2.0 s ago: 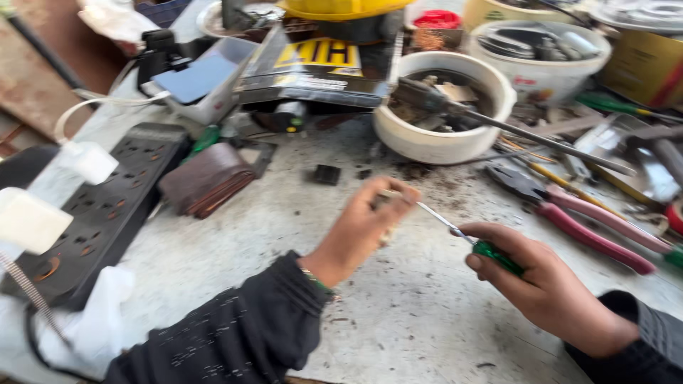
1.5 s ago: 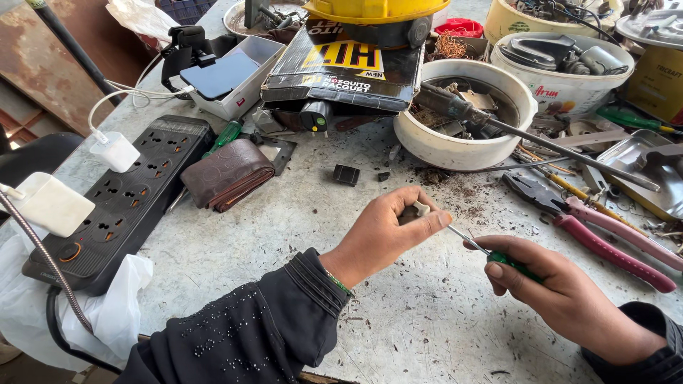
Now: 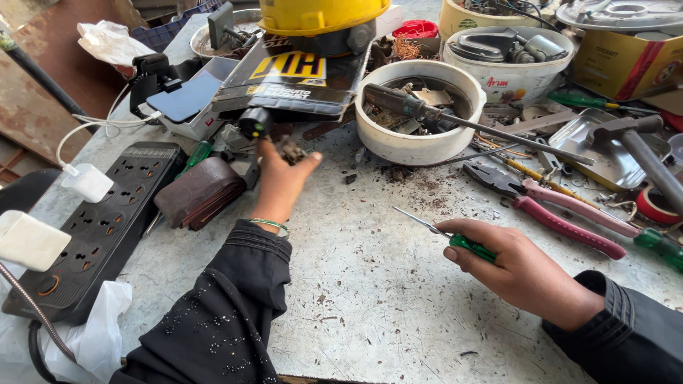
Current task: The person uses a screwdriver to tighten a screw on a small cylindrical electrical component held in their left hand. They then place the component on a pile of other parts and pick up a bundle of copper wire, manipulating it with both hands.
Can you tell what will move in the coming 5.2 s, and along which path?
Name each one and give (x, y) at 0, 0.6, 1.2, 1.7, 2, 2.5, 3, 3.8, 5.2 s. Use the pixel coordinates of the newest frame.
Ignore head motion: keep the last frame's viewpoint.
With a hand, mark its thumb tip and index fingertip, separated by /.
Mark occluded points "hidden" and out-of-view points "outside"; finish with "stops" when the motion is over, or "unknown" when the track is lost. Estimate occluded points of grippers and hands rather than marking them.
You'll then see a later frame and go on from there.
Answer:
small green-handled screwdriver: (454, 239) (455, 245) (459, 247) (456, 246) (456, 247) (460, 245) (467, 243) (473, 228) (482, 215)
small beige electrical component: (290, 151) hidden hidden hidden hidden hidden hidden (308, 146) (308, 146)
halogen bulb with round metal base: hidden hidden hidden hidden hidden hidden hidden (393, 189) (442, 238)
left hand: (318, 156)/(267, 129) (310, 152)/(291, 126) (303, 153)/(293, 138) (337, 147)/(336, 106) (333, 129)/(328, 95) (334, 137)/(327, 101) (334, 140)/(336, 126) (370, 168)/(397, 178) (422, 217)/(429, 254)
right hand: (443, 256)/(432, 225) (449, 262)/(433, 229) (451, 264)/(435, 231) (450, 263)/(441, 233) (450, 263)/(440, 234) (453, 261)/(444, 231) (461, 260)/(447, 229) (467, 244)/(461, 223) (487, 219)/(479, 249)

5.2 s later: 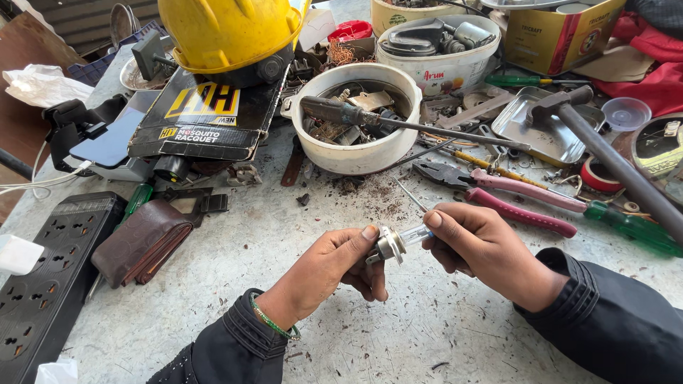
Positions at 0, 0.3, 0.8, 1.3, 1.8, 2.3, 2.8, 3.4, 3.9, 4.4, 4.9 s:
small green-handled screwdriver: (429, 213) (427, 216) (425, 234) (430, 225) (430, 230) (434, 224) (432, 233) (429, 239) (420, 245) (417, 249) (415, 248)
halogen bulb with round metal base: (393, 244) (390, 246) (387, 231) (389, 237) (405, 245) (397, 235) (381, 235) (389, 252) (336, 216) stops
left hand: (368, 228)/(383, 263) (369, 231)/(389, 261) (389, 260)/(379, 229) (395, 266)/(380, 227) (405, 282)/(390, 221) (396, 263)/(390, 223) (368, 232)/(389, 228) (392, 275)/(395, 231) (328, 218)/(357, 195) (332, 216)/(355, 212) (340, 221)/(359, 207)
right hand: (433, 217)/(432, 248) (426, 223)/(426, 248) (412, 254)/(403, 234) (419, 238)/(405, 217) (424, 247)/(412, 227) (422, 243)/(410, 221) (421, 249)/(407, 232) (418, 260)/(407, 239) (412, 265)/(388, 215) (409, 269)/(382, 222) (414, 257)/(379, 221)

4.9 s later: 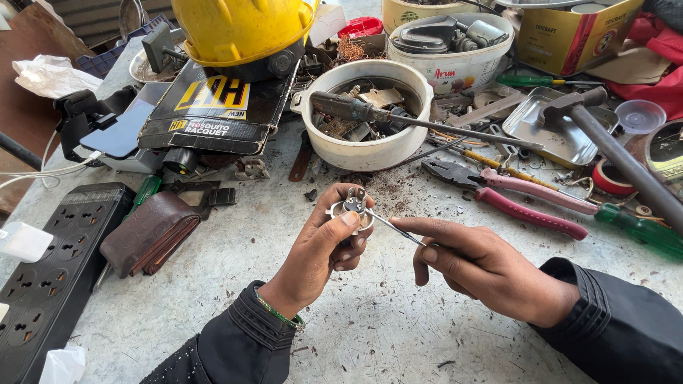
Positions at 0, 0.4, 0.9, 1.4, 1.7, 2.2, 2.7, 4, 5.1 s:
small green-handled screwdriver: (425, 245) (426, 248) (425, 245) (424, 249) (392, 231) (411, 244) (435, 247) (439, 254) (448, 234)
halogen bulb with round metal base: (351, 212) (351, 218) (357, 223) (358, 228) (360, 229) (357, 223) (366, 231) (391, 250) (341, 226)
left hand: (350, 216)/(369, 203) (368, 235)/(366, 211) (374, 238)/(370, 217) (373, 242)/(368, 221) (377, 241)/(371, 221) (364, 236)/(373, 222) (377, 250)/(382, 226) (405, 266)/(397, 240) (352, 247)/(364, 223)
right hand: (424, 254)/(389, 218) (427, 260)/(394, 227) (431, 261)/(402, 233) (430, 257)/(403, 237) (431, 265)/(401, 225) (409, 256)/(384, 230) (431, 265)/(400, 231) (414, 262)/(418, 252) (430, 262)/(435, 216)

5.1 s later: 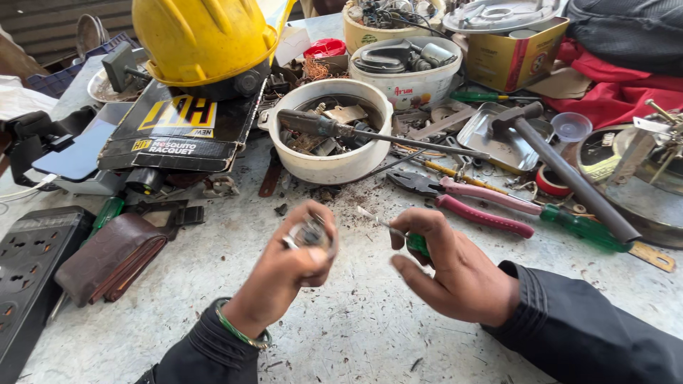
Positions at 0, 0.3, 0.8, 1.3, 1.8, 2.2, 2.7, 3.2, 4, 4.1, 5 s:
small green-handled screwdriver: (410, 238) (375, 251) (383, 251) (382, 246) (382, 246) (403, 254) (388, 251) (392, 256) (386, 252) (385, 252) (363, 256)
halogen bulb with round metal base: (309, 235) (304, 239) (315, 232) (319, 220) (320, 221) (334, 236) (325, 227) (331, 236) (322, 223) (323, 225) (299, 232)
left hand: (321, 254)/(331, 231) (271, 212)/(325, 231) (287, 216)/(330, 214) (310, 222)/(328, 204) (318, 226)/(325, 205) (345, 248)/(341, 224) (332, 237)/(328, 214) (343, 248)/(337, 227) (328, 235)/(325, 212) (331, 237)/(329, 210) (310, 242)/(300, 220)
right hand: (395, 265)/(398, 221) (389, 278)/(363, 241) (390, 274)/(361, 240) (390, 269)/(362, 233) (391, 270)/(361, 232) (407, 273)/(373, 242) (386, 267)/(361, 235) (393, 272)/(369, 244) (386, 270)/(362, 235) (386, 271)/(362, 238) (366, 280)/(346, 239)

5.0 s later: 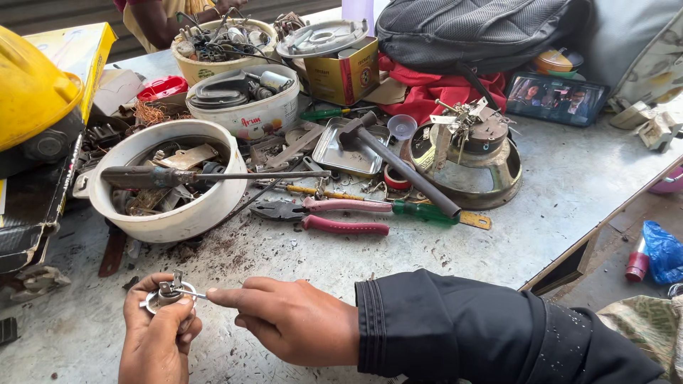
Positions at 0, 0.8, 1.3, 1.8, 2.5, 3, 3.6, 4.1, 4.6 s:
small green-handled screwdriver: (229, 303) (240, 295) (240, 293) (250, 289) (250, 289) (247, 302) (245, 301) (261, 291) (262, 295)
halogen bulb with round metal base: (169, 297) (168, 288) (175, 289) (167, 284) (174, 279) (173, 289) (181, 296) (187, 290) (200, 287)
left hand: (185, 304)/(167, 283) (179, 297)/(171, 269) (185, 295)/(172, 269) (183, 284)/(160, 267) (175, 275)/(171, 254) (147, 277)/(182, 278) (145, 277)/(194, 288) (207, 285)/(200, 279) (220, 287)/(206, 275)
right hand: (238, 327)/(206, 293) (239, 315)/(203, 281) (246, 313)/(208, 279) (250, 310)/(214, 274) (251, 310)/(212, 272) (250, 319)/(211, 288) (252, 322)/(211, 294) (267, 312)/(228, 285) (261, 313)/(230, 282)

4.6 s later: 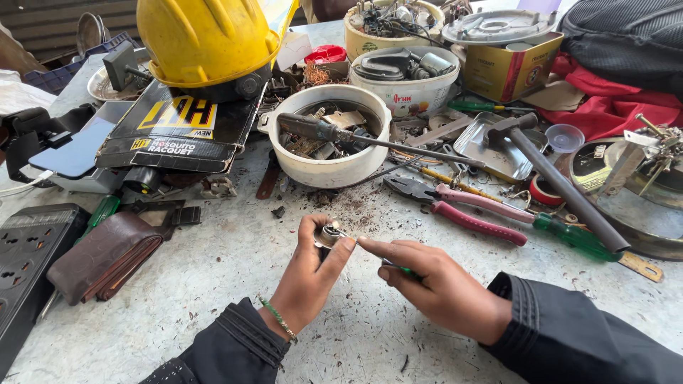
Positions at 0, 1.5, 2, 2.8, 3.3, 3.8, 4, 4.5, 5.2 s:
small green-handled screwdriver: (384, 261) (404, 280) (401, 244) (392, 260) (392, 271) (398, 252) (396, 249) (386, 281) (381, 275)
halogen bulb with round metal base: (330, 235) (367, 275) (368, 261) (358, 275) (353, 271) (351, 274) (356, 273) (348, 279) (355, 276)
left hand: (348, 241)/(334, 226) (384, 289)/(378, 267) (375, 279)/(367, 246) (366, 289)/(359, 253) (370, 283)/(353, 248) (365, 290)/(361, 258) (360, 285)/(348, 254) (365, 289)/(364, 273) (368, 288)/(364, 273)
right hand: (380, 278)/(358, 239) (386, 281)/(390, 267) (390, 251)/(389, 253) (377, 279)/(381, 263) (378, 283)/(384, 268) (378, 269)/(376, 260) (381, 263)/(376, 263) (379, 293)/(372, 269) (386, 288)/(387, 275)

